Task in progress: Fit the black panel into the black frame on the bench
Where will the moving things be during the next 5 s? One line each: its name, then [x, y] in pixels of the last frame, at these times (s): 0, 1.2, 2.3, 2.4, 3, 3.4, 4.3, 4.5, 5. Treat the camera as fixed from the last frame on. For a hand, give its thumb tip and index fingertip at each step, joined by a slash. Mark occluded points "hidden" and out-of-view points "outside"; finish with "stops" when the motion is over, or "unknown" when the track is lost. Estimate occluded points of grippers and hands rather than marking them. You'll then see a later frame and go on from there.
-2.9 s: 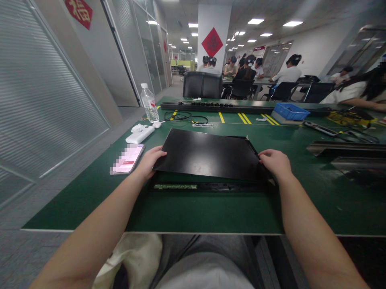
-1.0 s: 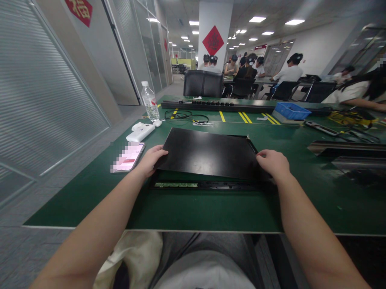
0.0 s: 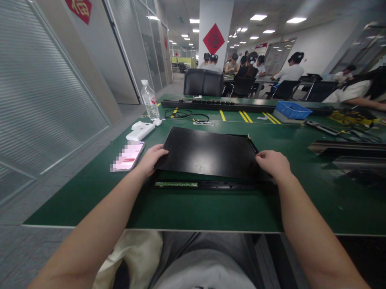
left hand: [170, 152]/[170, 148] [170, 153]/[171, 148] [170, 153]/[172, 148] [170, 153]/[172, 148] [169, 151]/[171, 142] [168, 150]/[169, 141] [169, 157]/[166, 156] stops

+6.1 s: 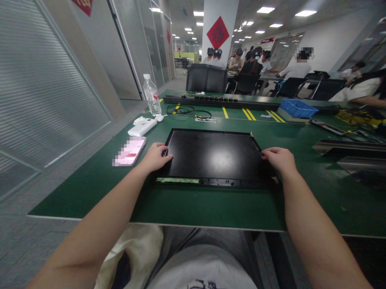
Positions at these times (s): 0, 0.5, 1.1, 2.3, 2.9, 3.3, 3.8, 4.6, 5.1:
left hand: [173, 156]/[169, 151] [182, 167]/[183, 157] [175, 175]/[180, 165] [172, 176]/[176, 155] [172, 176]/[174, 154] [170, 176]/[176, 154] [171, 176]/[176, 156] [168, 164]/[172, 152] [165, 176]/[172, 152]
right hand: [265, 153]/[262, 154] [265, 154]/[261, 154] [259, 152]/[255, 150] [252, 157]/[247, 156] [252, 157]/[247, 156] [252, 157]/[247, 157] [252, 157]/[247, 156] stops

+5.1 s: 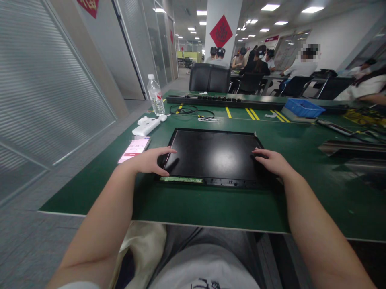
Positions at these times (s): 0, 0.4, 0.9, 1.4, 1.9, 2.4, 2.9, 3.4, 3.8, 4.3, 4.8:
left hand: [168, 175]/[176, 152] [170, 174]/[175, 152] [169, 173]/[176, 154] [169, 171]/[177, 154] [170, 151]/[168, 144] [167, 150]/[172, 148] [169, 144]/[168, 138] [169, 146]/[167, 139] [169, 145]/[167, 139] [170, 149]/[167, 139] [172, 150]/[167, 140]
right hand: [256, 158]/[251, 154] [255, 159]/[250, 156] [255, 159]/[250, 156] [255, 159]/[250, 156] [260, 154]/[256, 150] [261, 156]/[260, 152] stops

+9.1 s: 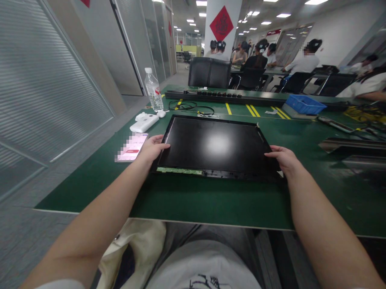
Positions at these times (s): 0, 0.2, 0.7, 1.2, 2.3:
right hand: [264, 155]/[268, 147] [266, 151]/[269, 148] [262, 152]/[264, 150] [266, 154]/[266, 152] [262, 155]/[260, 153]

